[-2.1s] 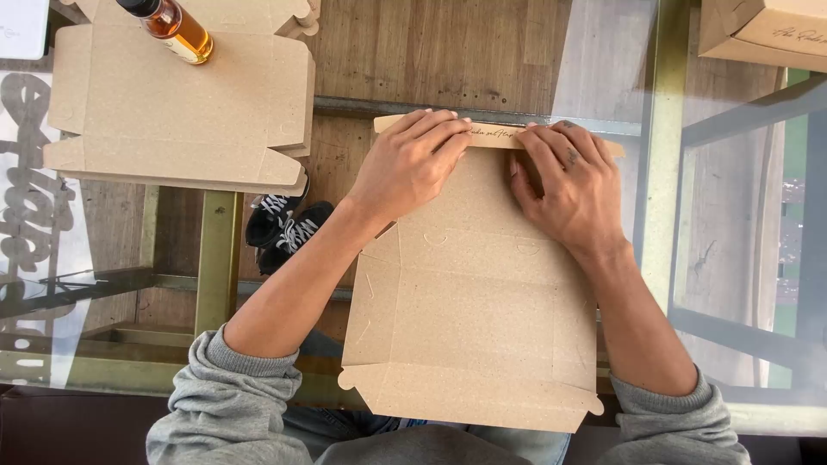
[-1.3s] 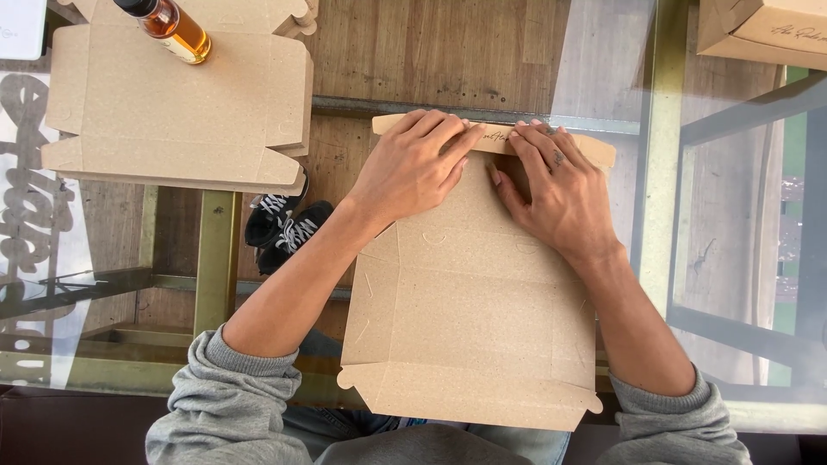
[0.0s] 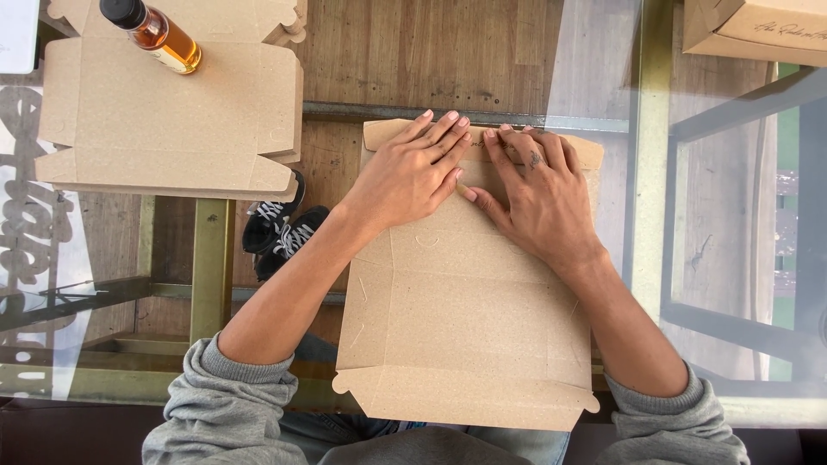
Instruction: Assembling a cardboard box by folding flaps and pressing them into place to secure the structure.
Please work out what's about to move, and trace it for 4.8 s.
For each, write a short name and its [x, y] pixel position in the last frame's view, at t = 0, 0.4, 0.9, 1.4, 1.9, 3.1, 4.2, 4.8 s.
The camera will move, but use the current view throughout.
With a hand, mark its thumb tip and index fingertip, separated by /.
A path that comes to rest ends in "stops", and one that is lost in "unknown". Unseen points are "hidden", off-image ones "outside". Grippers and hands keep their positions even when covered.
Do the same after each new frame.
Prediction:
left hand: [462, 171]/[470, 138] [462, 171]/[470, 140] [463, 169]/[474, 136] [461, 165]/[475, 132] [452, 156]/[461, 138] [450, 161]/[461, 139] [400, 109]/[398, 81] [366, 106]/[384, 74]
right hand: [468, 190]/[489, 138] [467, 190]/[489, 136] [461, 190]/[490, 132] [462, 189]/[492, 130] [470, 181]/[499, 135] [464, 188]/[499, 129] [571, 114]/[594, 96] [597, 111]/[609, 99]

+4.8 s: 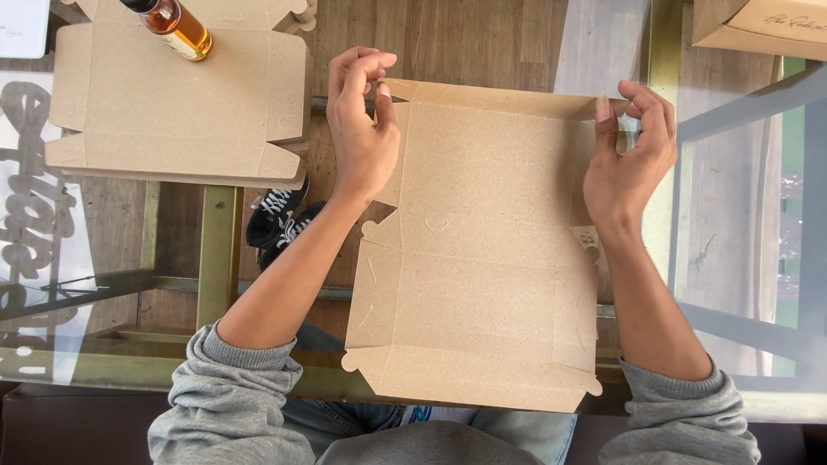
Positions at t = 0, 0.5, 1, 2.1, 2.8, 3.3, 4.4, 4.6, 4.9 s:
flat brown cardboard box blank with script lettering: [485, 254] [483, 253] [481, 255] [492, 246] [486, 276] [478, 275] [529, 248] [556, 252] [561, 266]
left hand: [376, 96]/[394, 63] [458, 142]/[470, 106] [462, 148]/[459, 147] [422, 148]/[423, 115] [413, 183]/[411, 153] [415, 176]/[420, 149] [425, 222]/[403, 188] [449, 249]/[418, 226] [460, 255]/[418, 244]
right hand: [606, 103]/[618, 91] [520, 130]/[549, 102] [507, 152]/[521, 136] [505, 449]/[524, 386] [507, 395]/[507, 393] [450, 400]/[453, 329] [612, 313]/[623, 270] [508, 315]/[537, 268] [463, 231]/[461, 184]

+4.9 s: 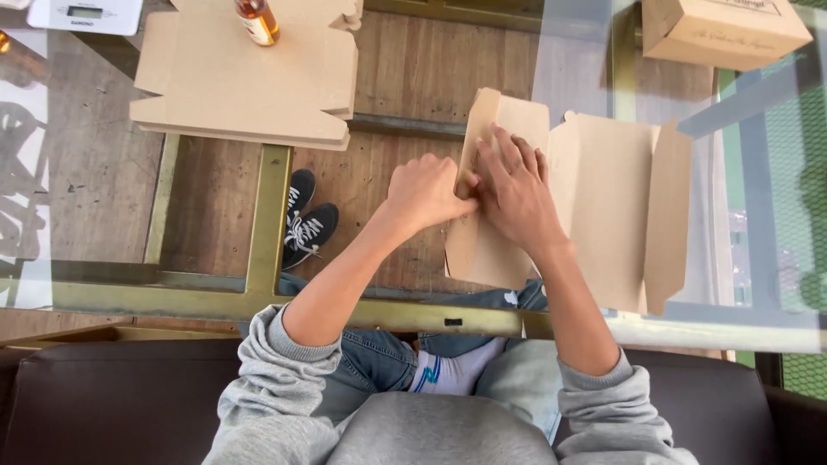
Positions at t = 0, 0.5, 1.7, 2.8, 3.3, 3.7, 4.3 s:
flat brown cardboard box blank with script lettering: [558, 204] [554, 191] [565, 188] [553, 189] stops
left hand: [478, 199]/[442, 196] [456, 147]/[461, 128] [465, 199]/[470, 134] [463, 220]/[465, 132] [463, 229]/[465, 130] [463, 231]/[465, 128] [460, 176]/[470, 134]
right hand: [479, 183]/[480, 142] [457, 178]/[462, 142] [507, 151]/[508, 134] [459, 194]/[460, 189] [464, 170]/[466, 144] [459, 187]/[458, 179] [462, 185]/[462, 178]

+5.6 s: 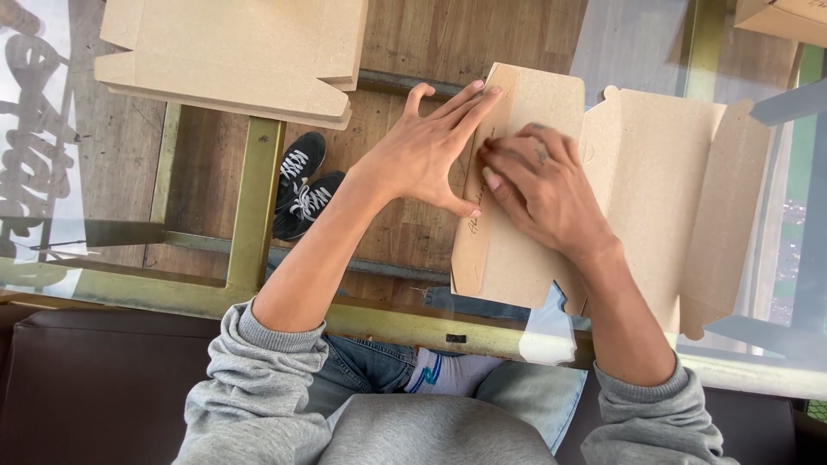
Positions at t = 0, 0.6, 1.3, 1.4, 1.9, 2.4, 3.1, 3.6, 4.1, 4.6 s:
left hand: [478, 221]/[497, 91] [478, 220]/[499, 94] [476, 219]/[499, 96] [473, 216]/[500, 96] [473, 209]/[498, 97] [472, 213]/[498, 98] [471, 213]/[498, 96] [472, 212]/[498, 95] [471, 210]/[500, 96] [466, 187]/[499, 96]
right hand: [488, 178]/[484, 157] [483, 170]/[480, 129] [499, 208]/[480, 209] [495, 212]/[481, 216] [467, 256]/[467, 257] [503, 173]/[485, 157] [494, 199]/[482, 204] [495, 210]/[475, 208] [521, 159]/[484, 130] [503, 215]/[476, 213]

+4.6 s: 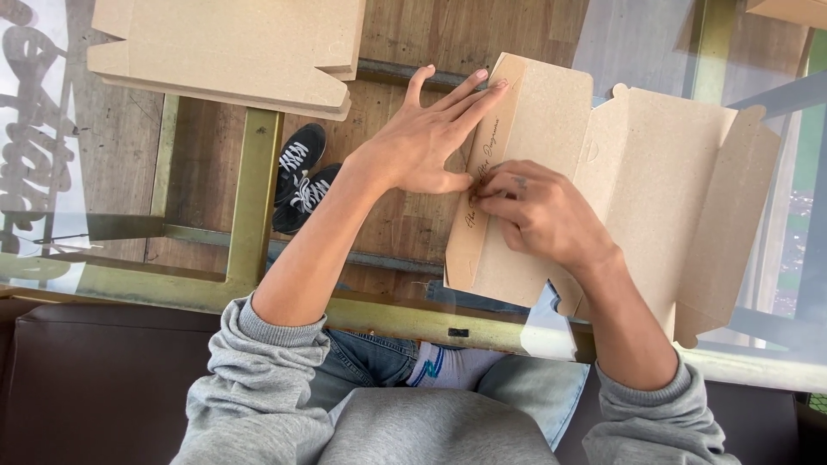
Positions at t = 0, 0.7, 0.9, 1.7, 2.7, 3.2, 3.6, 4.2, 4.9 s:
left hand: [468, 178]/[502, 84] [483, 152]/[502, 81] [487, 126]/[500, 85] [477, 161]/[464, 90] [463, 198]/[473, 146] [488, 107]/[474, 51] [498, 84]/[474, 36] [461, 248]/[470, 199] [506, 210]/[494, 166]
right hand: [506, 207]/[478, 205] [501, 169]/[490, 157] [481, 182]/[497, 145] [484, 186]/[509, 114] [484, 187]/[494, 131] [490, 185]/[496, 128] [492, 184]/[493, 131] [488, 173]/[475, 143] [493, 177]/[478, 150]

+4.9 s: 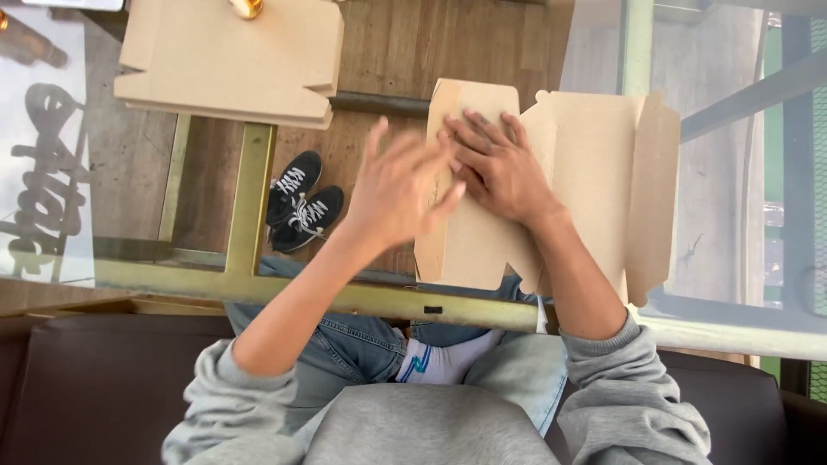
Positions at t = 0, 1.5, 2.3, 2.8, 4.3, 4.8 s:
left hand: [462, 189]/[452, 155] [420, 244]/[428, 233] [435, 144]/[435, 143] [431, 152]/[436, 136] [428, 154]/[443, 116] [419, 177]/[449, 115]

